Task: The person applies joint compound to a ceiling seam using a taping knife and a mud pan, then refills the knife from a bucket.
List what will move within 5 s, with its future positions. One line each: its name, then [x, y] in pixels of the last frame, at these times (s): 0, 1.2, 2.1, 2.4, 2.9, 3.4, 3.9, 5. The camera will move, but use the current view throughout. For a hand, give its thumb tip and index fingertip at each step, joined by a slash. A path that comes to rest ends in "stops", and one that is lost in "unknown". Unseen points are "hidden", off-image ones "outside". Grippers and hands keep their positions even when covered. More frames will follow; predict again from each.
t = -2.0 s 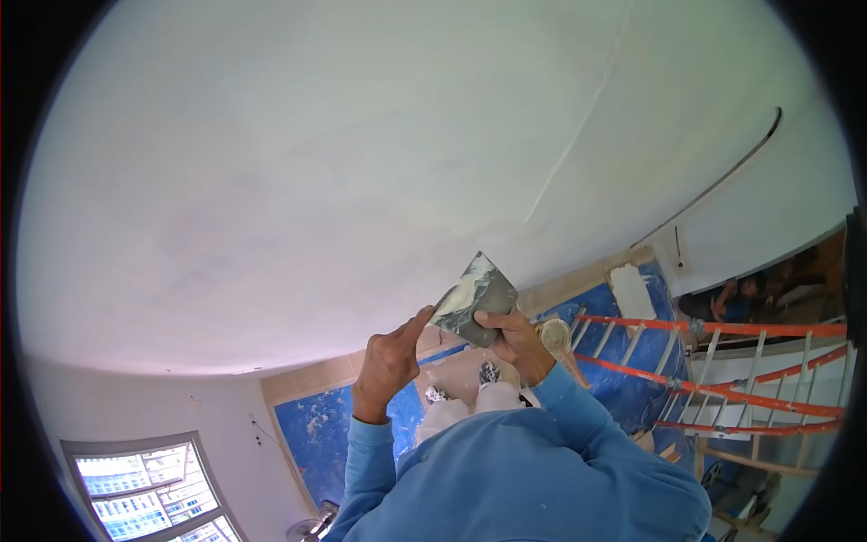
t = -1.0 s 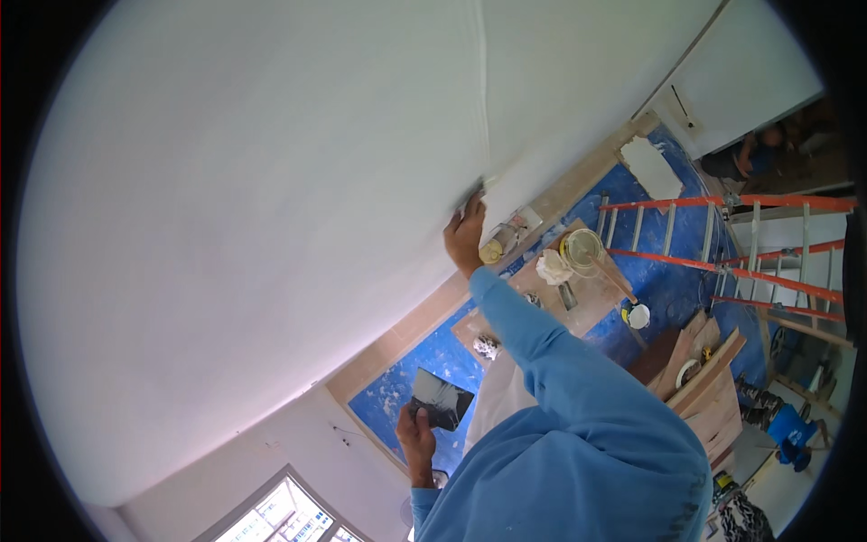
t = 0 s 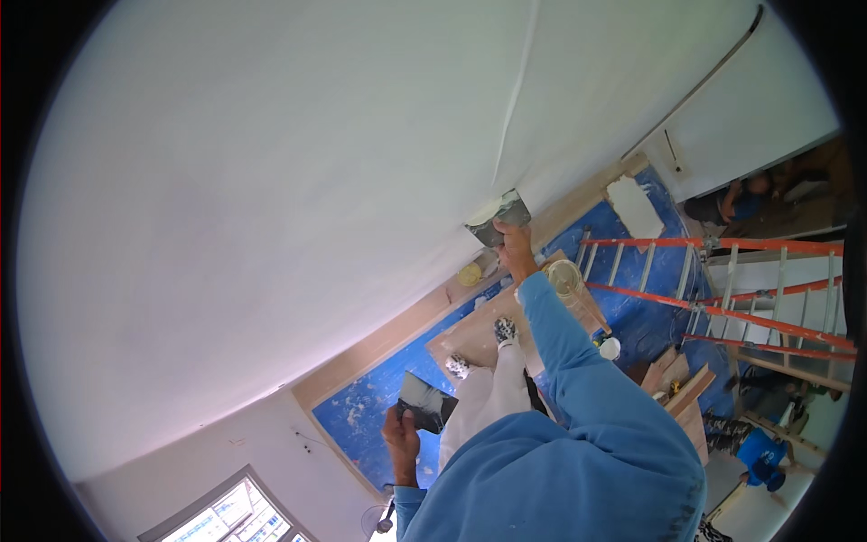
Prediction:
metal putty scraper blade: [497, 218] [577, 113] hidden hidden [406, 439] [482, 314] [420, 372] [470, 273]
metal putty scraper blade: [427, 402] [435, 389] [431, 380] [431, 383] [413, 369] [348, 387] [375, 391] [122, 489]
left hand: [408, 411]/[408, 406] [413, 394]/[416, 388] [406, 383]/[412, 379] [400, 385]/[409, 381] [384, 387]/[393, 350] [326, 412]/[319, 382] [366, 429]/[366, 402] [79, 453]/[75, 438]
right hand: [494, 218]/[499, 210] [585, 84]/[576, 80] unknown

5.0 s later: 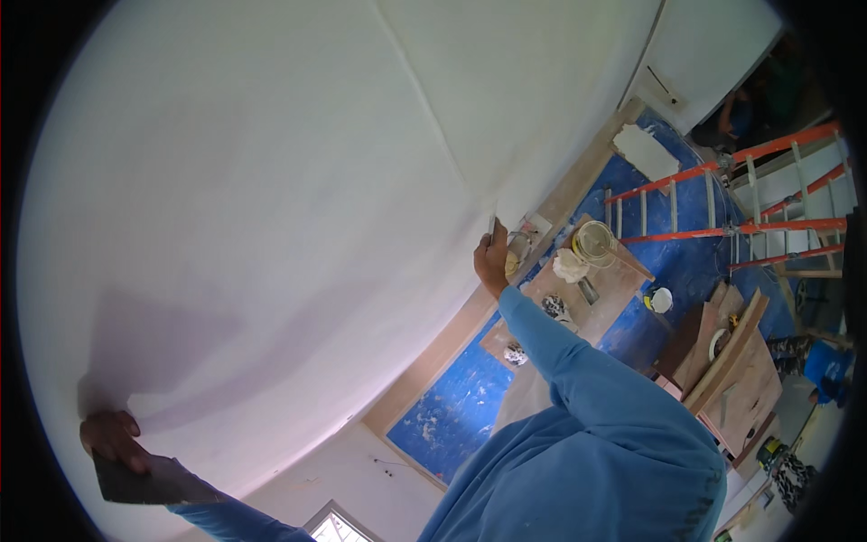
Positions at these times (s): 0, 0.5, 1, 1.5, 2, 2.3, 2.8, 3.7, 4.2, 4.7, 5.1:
metal putty scraper blade: [493, 228] [489, 239] [490, 214] [488, 186] [458, 109] [429, 34] hidden hidden [395, 344] [522, 245] [494, 289]
metal putty scraper blade: [156, 481] [148, 480] [155, 475] [170, 469] [159, 445] [159, 432] [156, 429] [143, 416] [409, 327] [403, 312] [445, 374]
left hand: [110, 446]/[106, 428] [109, 452]/[108, 454] [126, 444]/[117, 434] [111, 453]/[118, 439] [112, 441]/[119, 419] [115, 434]/[123, 406] [115, 434]/[123, 403] [101, 425]/[111, 388] [384, 350]/[385, 320] [394, 344]/[382, 318] [451, 380]/[456, 357]
right hand: [486, 234]/[494, 214] [487, 243]/[485, 243] [487, 216]/[488, 207] [481, 190]/[485, 176] [449, 93]/[459, 81] outside/[420, 2] unknown

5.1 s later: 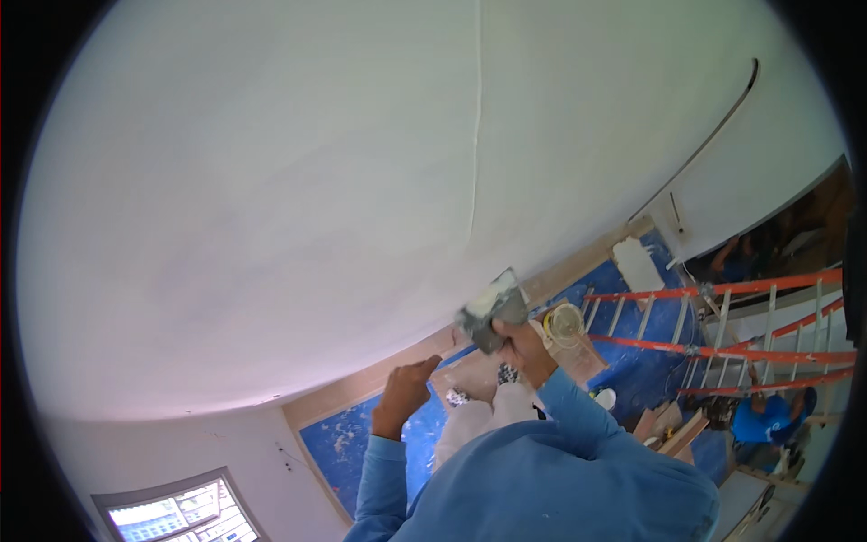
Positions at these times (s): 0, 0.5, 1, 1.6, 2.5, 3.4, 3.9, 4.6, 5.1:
metal putty scraper blade: [492, 310] [472, 286] [437, 314] [469, 279] [483, 229] [517, 29] hidden [423, 416] [476, 360]
metal putty scraper blade: [424, 368] [421, 420] [419, 428] [423, 433] [434, 407] [443, 388] [437, 389] [427, 381] [456, 390]
left hand: [424, 378]/[437, 358] [403, 426]/[403, 420] [404, 436]/[403, 431] [406, 440]/[406, 435] [418, 412]/[417, 406] [422, 391]/[423, 387] [415, 393]/[419, 387] [398, 398]/[407, 377] [429, 396]/[431, 375]
right hand: [494, 317]/[488, 297] [467, 294]/[476, 278] [432, 315]/[432, 306] [467, 280]/[471, 274] [480, 226]/[489, 214] outside unknown

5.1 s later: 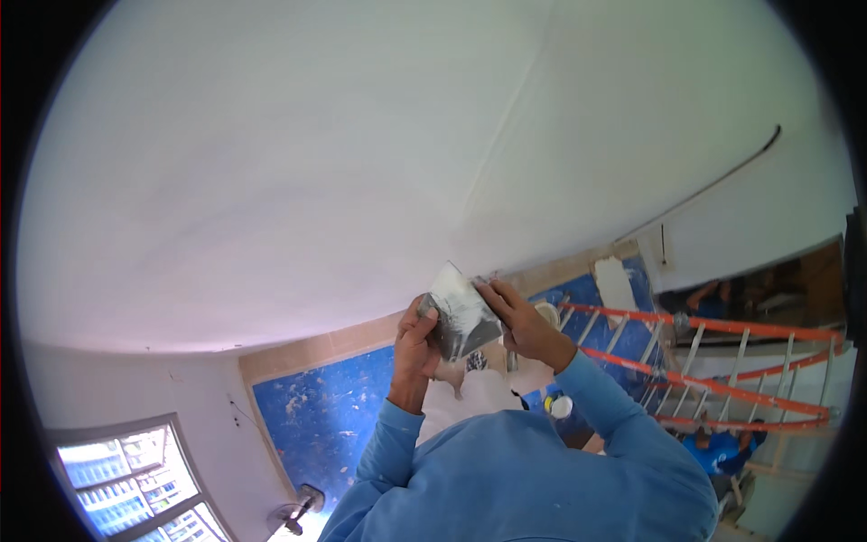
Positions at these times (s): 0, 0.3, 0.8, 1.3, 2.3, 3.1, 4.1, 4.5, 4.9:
metal putty scraper blade: [485, 287] [515, 350] [522, 389] [547, 359] [556, 403] [546, 380] [550, 375] [582, 287] [533, 235]
metal putty scraper blade: [461, 312] [471, 328] [491, 353] [495, 343] [521, 325] [524, 330] [609, 263] [552, 193] [500, 253]
long wooden stirring stick: [563, 350] [563, 350] [563, 350] [560, 340] [559, 370] [561, 355] [559, 344] stops
left hand: [433, 311]/[437, 293] [448, 325]/[453, 314] [480, 343]/[481, 338] [488, 334]/[489, 332] [514, 319]/[517, 314] [517, 322]/[521, 318] [598, 268]/[602, 261] [526, 207]/[522, 185] [481, 271]/[503, 240]
right hand: [505, 330]/[478, 296] [523, 352]/[521, 329] [533, 373]/[533, 377] [561, 337]/[559, 339] [577, 395]/[567, 394] [568, 374]/[560, 375] [566, 354]/[549, 365] [594, 271]/[582, 261] [549, 228]/[537, 214]

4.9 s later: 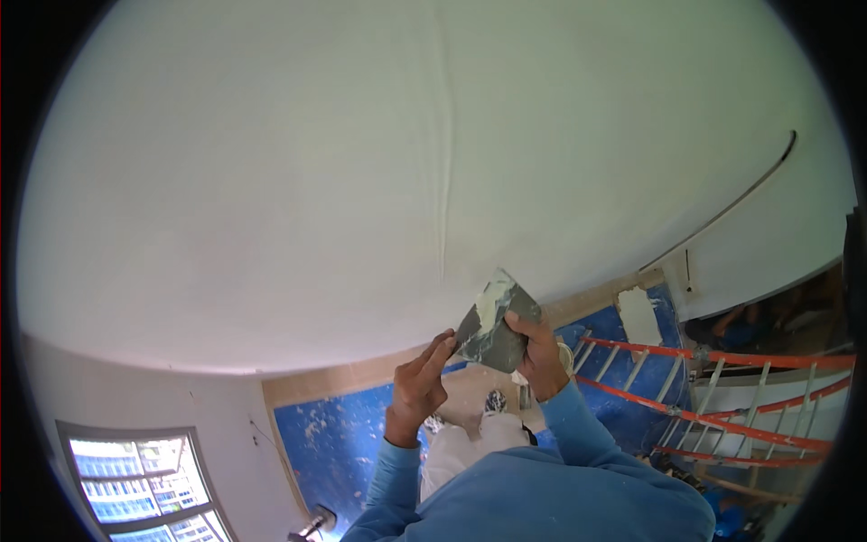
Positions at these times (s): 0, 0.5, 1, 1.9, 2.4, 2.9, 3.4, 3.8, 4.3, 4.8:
metal putty scraper blade: [496, 321] [449, 306] [448, 345] [403, 385] [458, 323] [437, 282] [453, 307] [452, 299] [458, 280] [470, 245]
metal putty scraper blade: [454, 347] [404, 350] [383, 378] [368, 418] [362, 432] [357, 453] [361, 455] [362, 455] [370, 444] [371, 435]
left hand: [438, 363]/[453, 337] [382, 362]/[386, 349] [348, 390]/[353, 369] [379, 425]/[376, 411] [346, 439]/[343, 427] [340, 460]/[338, 451] [344, 462]/[343, 454] [344, 463]/[343, 455] [351, 450]/[351, 442] [352, 441]/[353, 432]
right hand: [512, 314]/[503, 296] [463, 329]/[447, 313] [465, 357]/[449, 335] [415, 389]/[401, 365] [449, 333]/[451, 326] [424, 290]/[441, 279] [452, 308]/[454, 306] [451, 299]/[456, 289] [456, 280]/[467, 269] [470, 237]/[478, 227]

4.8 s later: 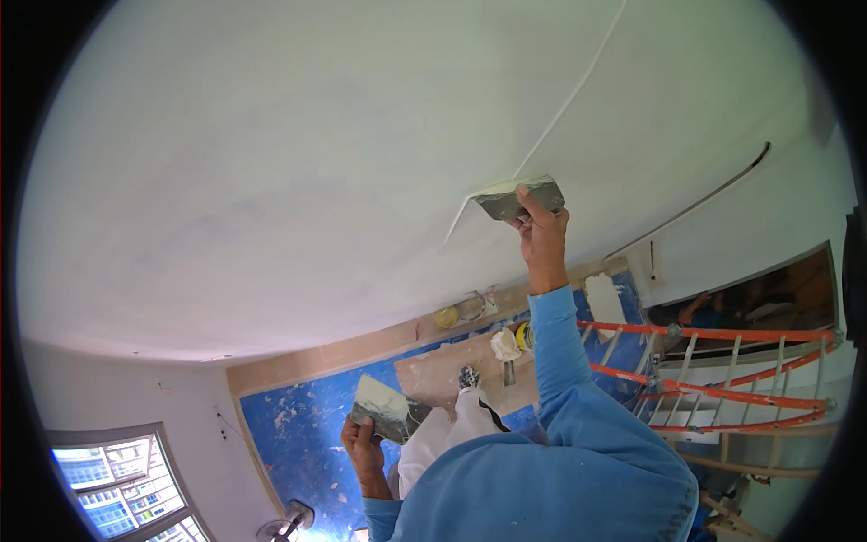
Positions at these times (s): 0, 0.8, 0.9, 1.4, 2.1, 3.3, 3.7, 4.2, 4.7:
metal putty scraper blade: [519, 198] [599, 94] [608, 79] outside hidden [437, 333] [399, 372] [416, 355] [445, 286]
metal putty scraper blade: [387, 409] [395, 396] [395, 396] [396, 394] [399, 393] [328, 385] [347, 412] [363, 434] [383, 459]
left hand: [367, 418]/[366, 407] [371, 405]/[371, 391] [371, 404]/[372, 389] [373, 398]/[375, 385] [369, 399]/[372, 379] [314, 410]/[309, 387] [353, 433]/[355, 409] [350, 446]/[348, 441] [367, 467]/[367, 466]
right hand: [523, 189]/[524, 183] [617, 62]/[599, 73] [631, 44]/[611, 57] unknown

